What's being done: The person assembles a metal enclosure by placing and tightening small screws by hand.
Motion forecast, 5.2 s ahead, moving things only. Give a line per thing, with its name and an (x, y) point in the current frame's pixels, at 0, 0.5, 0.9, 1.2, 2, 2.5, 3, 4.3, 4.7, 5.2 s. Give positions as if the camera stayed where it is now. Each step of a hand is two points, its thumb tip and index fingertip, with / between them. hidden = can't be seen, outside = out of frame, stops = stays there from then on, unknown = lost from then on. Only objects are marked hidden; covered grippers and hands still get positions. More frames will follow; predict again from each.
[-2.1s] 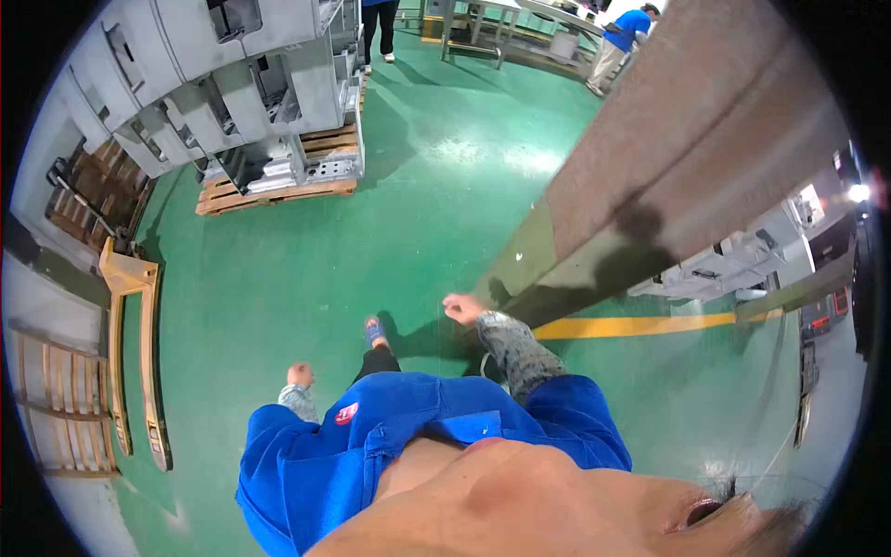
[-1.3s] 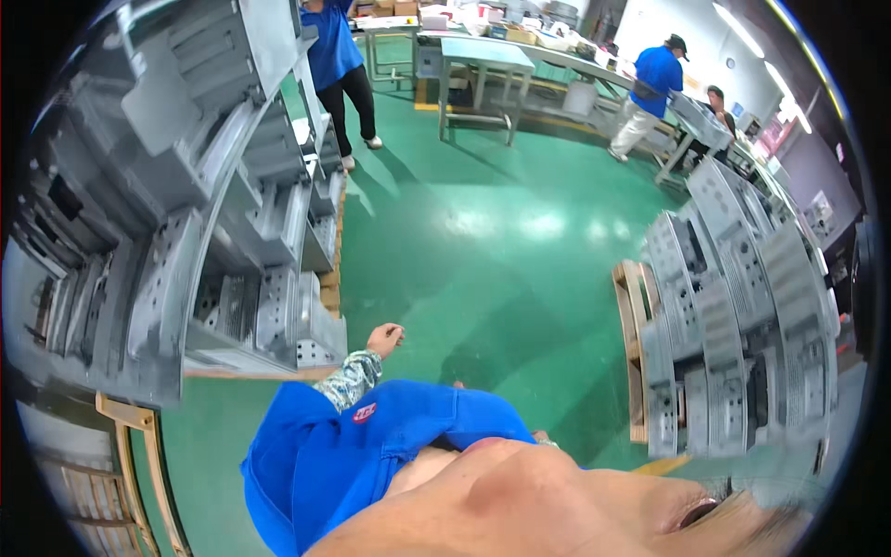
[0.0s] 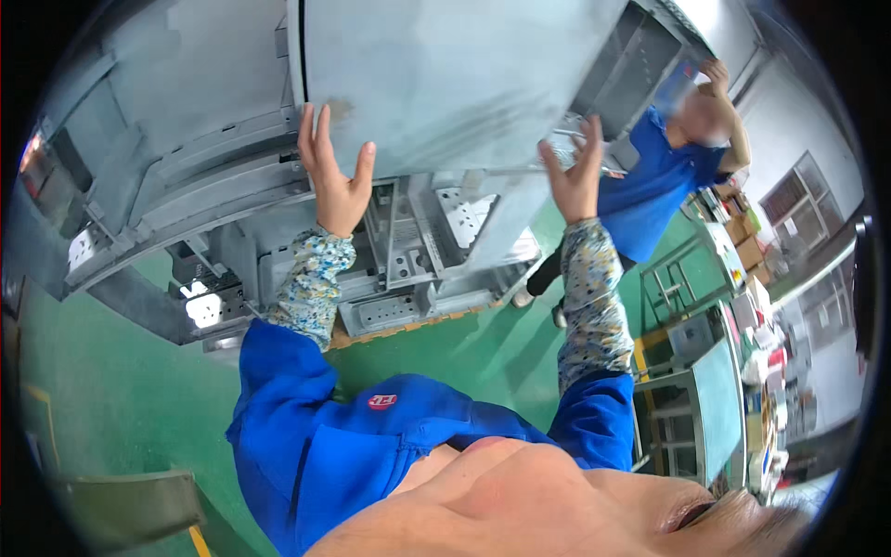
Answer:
grey sheet-metal enclosure: (452, 77) (464, 69) (470, 82) (474, 83) (493, 44) (508, 44) (530, 87) (695, 391) (696, 390) (720, 403)
left hand: (372, 145)/(333, 111) (364, 130)/(313, 108) (359, 125)/(315, 110) (357, 119)/(318, 103) (340, 40)/(352, 38) (343, 23)/(356, 28) (371, 18)/(400, 24) (687, 471)/(680, 460) (709, 468)/(702, 460) (725, 455)/(716, 453)
right hand: (540, 148)/(594, 121) (582, 41)/(635, 35) (581, 51)/(582, 52) (586, 65)/(597, 58) (594, 66)/(631, 65) (448, 89)/(536, 38) (513, 109)/(617, 99) (675, 431)/(677, 413) (663, 451)/(659, 434) (674, 487)/(662, 480)

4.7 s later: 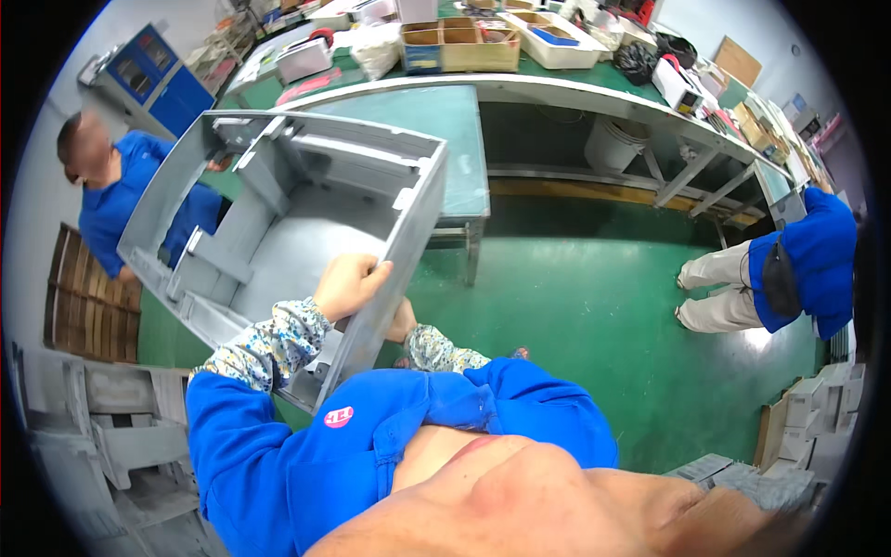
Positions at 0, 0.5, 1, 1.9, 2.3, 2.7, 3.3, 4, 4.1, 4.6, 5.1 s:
grey sheet-metal enclosure: (295, 237) (325, 194) (314, 172) (328, 147) (339, 148) stops
handful of small grey screws: hidden hidden hidden hidden (543, 59) (544, 63) (460, 27) (390, 65) (391, 66) (402, 53) (402, 67)
small grey screw: hidden hidden hidden hidden hidden hidden hidden hidden hidden (392, 45) (416, 45)
left hand: (391, 266)/(369, 280) (429, 181)/(412, 206) (423, 152)/(412, 178) (405, 127)/(410, 150) (397, 73)/(407, 82) (440, 53)/(445, 61) (426, 28)/(444, 27) (371, 67)/(377, 51) (372, 67)/(373, 51) (379, 55)/(379, 37) (389, 64)/(383, 54)
right hand: (378, 300)/(363, 290) (471, 272)/(458, 280) (432, 121)/(444, 100) (482, 54)/(481, 57) (536, 57)/(534, 50) (538, 63)/(541, 62) (460, 26)/(451, 22) (392, 39)/(391, 40) (394, 36)/(390, 38) (410, 37)/(398, 30) (426, 37)/(424, 34)

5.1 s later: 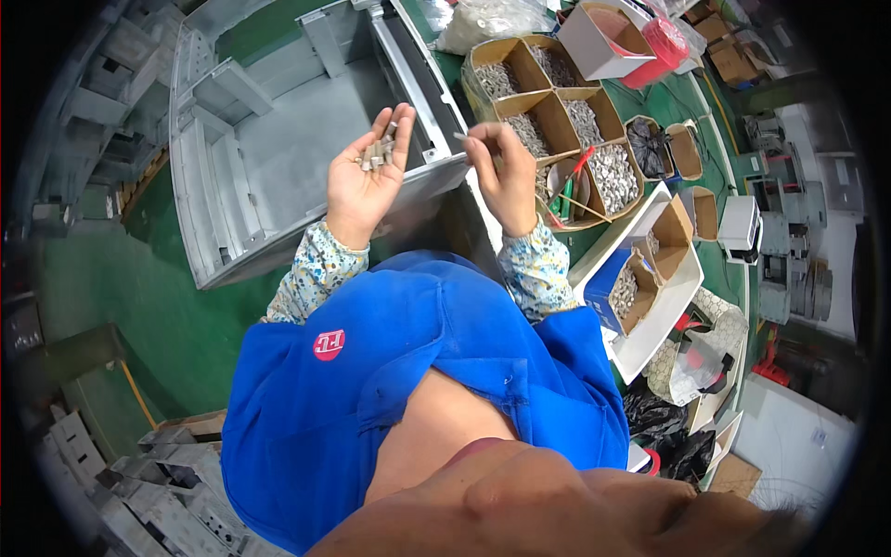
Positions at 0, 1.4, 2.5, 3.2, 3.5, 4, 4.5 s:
handful of small grey screws: (377, 152) hidden (400, 225) (400, 230) (400, 228) (402, 231) (396, 237)
small grey screw: (459, 136) hidden (447, 178) stops
small grey screw: hidden hidden (447, 210) (472, 178) stops
left hand: (372, 133)/(391, 110) (422, 200)/(427, 219) (398, 196)/(429, 193) (406, 208)/(427, 206) (403, 206)/(426, 205) (402, 205)/(430, 202) (405, 216)/(429, 217)
right hand: (467, 147)/(474, 140) (433, 217)/(434, 215) (453, 215)/(456, 215) (471, 188)/(476, 185) (472, 184)/(479, 181) (472, 175)/(467, 180) (410, 251)/(399, 234)

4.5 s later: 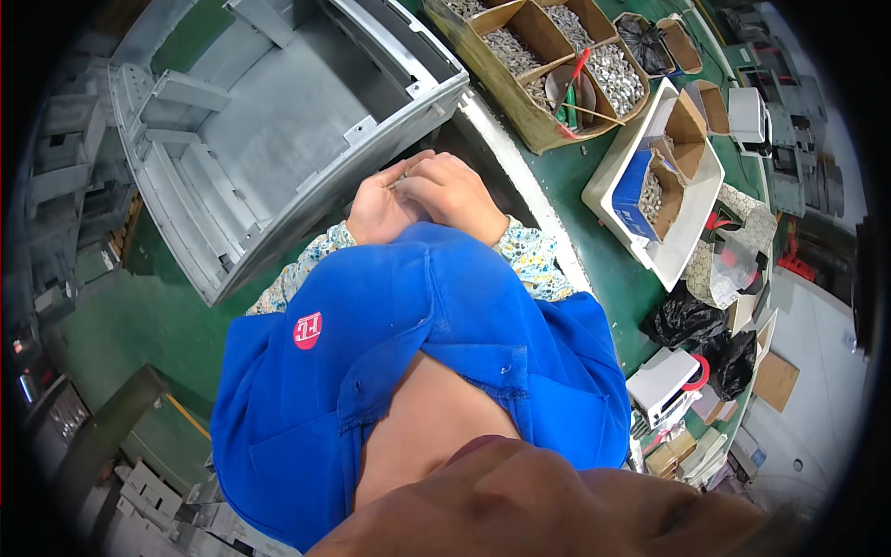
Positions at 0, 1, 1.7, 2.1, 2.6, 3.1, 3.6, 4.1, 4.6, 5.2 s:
left hand: (403, 163)/(429, 157) (385, 165)/(413, 153) (399, 169)/(427, 161) (394, 167)/(417, 160) (388, 167)/(412, 156) (383, 166)/(410, 153) (393, 166)/(422, 160) (386, 178)/(404, 169) (378, 170)/(400, 158) (383, 169)/(406, 159)
right hand: (418, 199)/(402, 184) (439, 122)/(442, 123) (419, 216)/(402, 197) (459, 141)/(459, 126) (455, 123)/(457, 123) (455, 115)/(449, 124) (417, 197)/(421, 187) (434, 137)/(436, 137) (436, 134)/(443, 132) (432, 152)/(437, 146)

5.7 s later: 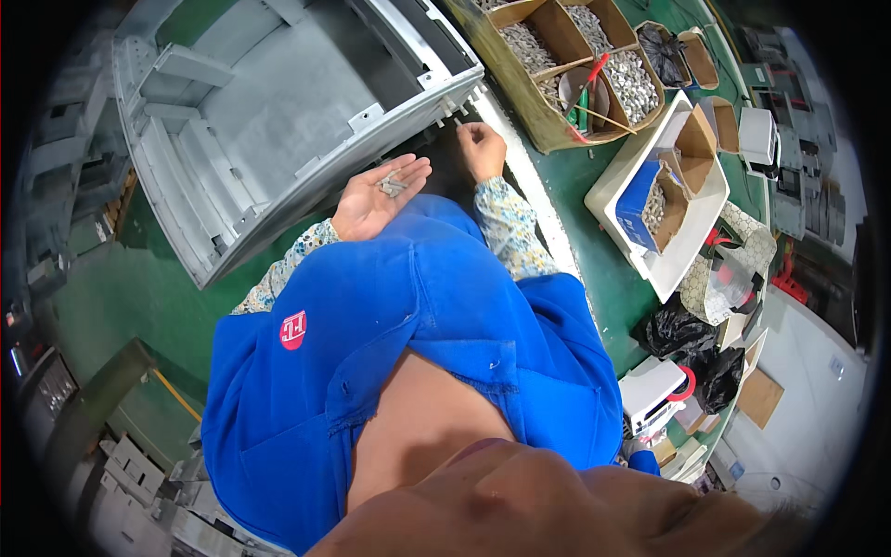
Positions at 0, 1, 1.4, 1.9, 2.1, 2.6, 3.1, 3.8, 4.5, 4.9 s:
handful of small grey screws: (391, 185) (384, 176) (387, 177) (390, 185) (391, 191) (378, 196) (373, 188) (395, 180) (348, 225) (286, 283)
small grey screw: hidden hidden hidden hidden hidden hidden hidden hidden (354, 218) (258, 263)
left hand: (392, 161)/(414, 156) (381, 157)/(407, 146) (381, 157)/(408, 147) (385, 162)/(413, 155) (384, 170)/(415, 167) (376, 179)/(400, 173) (369, 170)/(396, 160) (385, 163)/(412, 149) (339, 209)/(362, 192) (275, 266)/(291, 260)
right hand: (463, 128)/(465, 130) (461, 118)/(466, 116) (462, 115)/(460, 115) (410, 192)/(403, 180) (411, 193)/(400, 178) (440, 128)/(440, 128) (443, 127)/(447, 125) (447, 126)/(440, 133) (370, 218)/(371, 211) (275, 259)/(279, 252)

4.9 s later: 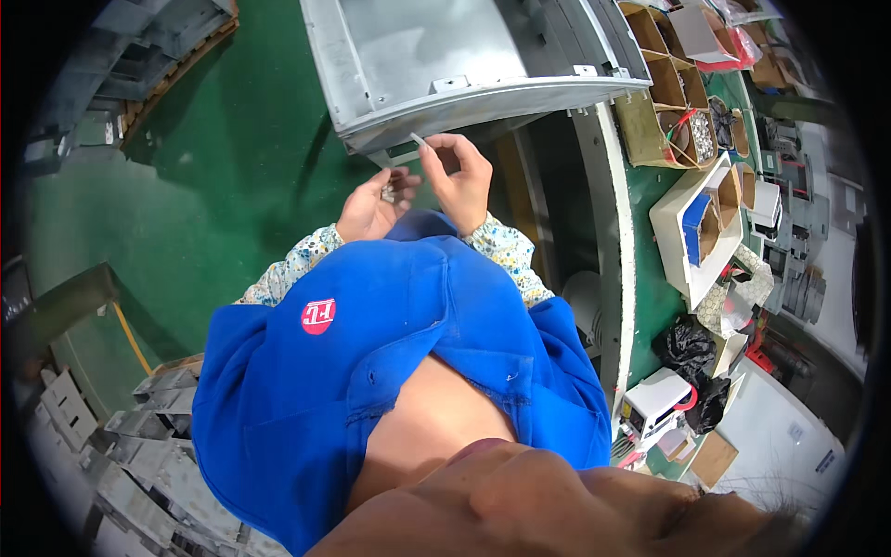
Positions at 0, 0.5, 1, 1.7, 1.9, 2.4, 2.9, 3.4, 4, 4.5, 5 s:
handful of small grey screws: (390, 192) (363, 186) (354, 191) (354, 188) (350, 191) (338, 197) (336, 199) (334, 196) hidden hidden (353, 203)
small grey screw: (418, 139) (388, 129) stops
small grey screw: hidden hidden hidden (416, 166) (410, 154) (361, 137) stops
left hand: (387, 170)/(408, 170) (356, 169)/(383, 157) (349, 169)/(379, 155) (352, 170)/(381, 156) (345, 175)/(370, 165) (330, 181)/(351, 173) (326, 180)/(347, 175) (324, 181)/(346, 174) (334, 181)/(377, 172) (352, 190)/(383, 184) (346, 192)/(365, 185)
right hand: (425, 149)/(432, 143) (396, 137)/(403, 135) (399, 138)/(408, 133) (417, 174)/(418, 160) (416, 157)/(418, 153) (365, 146)/(370, 148) (365, 132)/(359, 145) (367, 133)/(353, 149) (359, 220)/(349, 211) (361, 224)/(359, 219) (395, 136)/(399, 135)

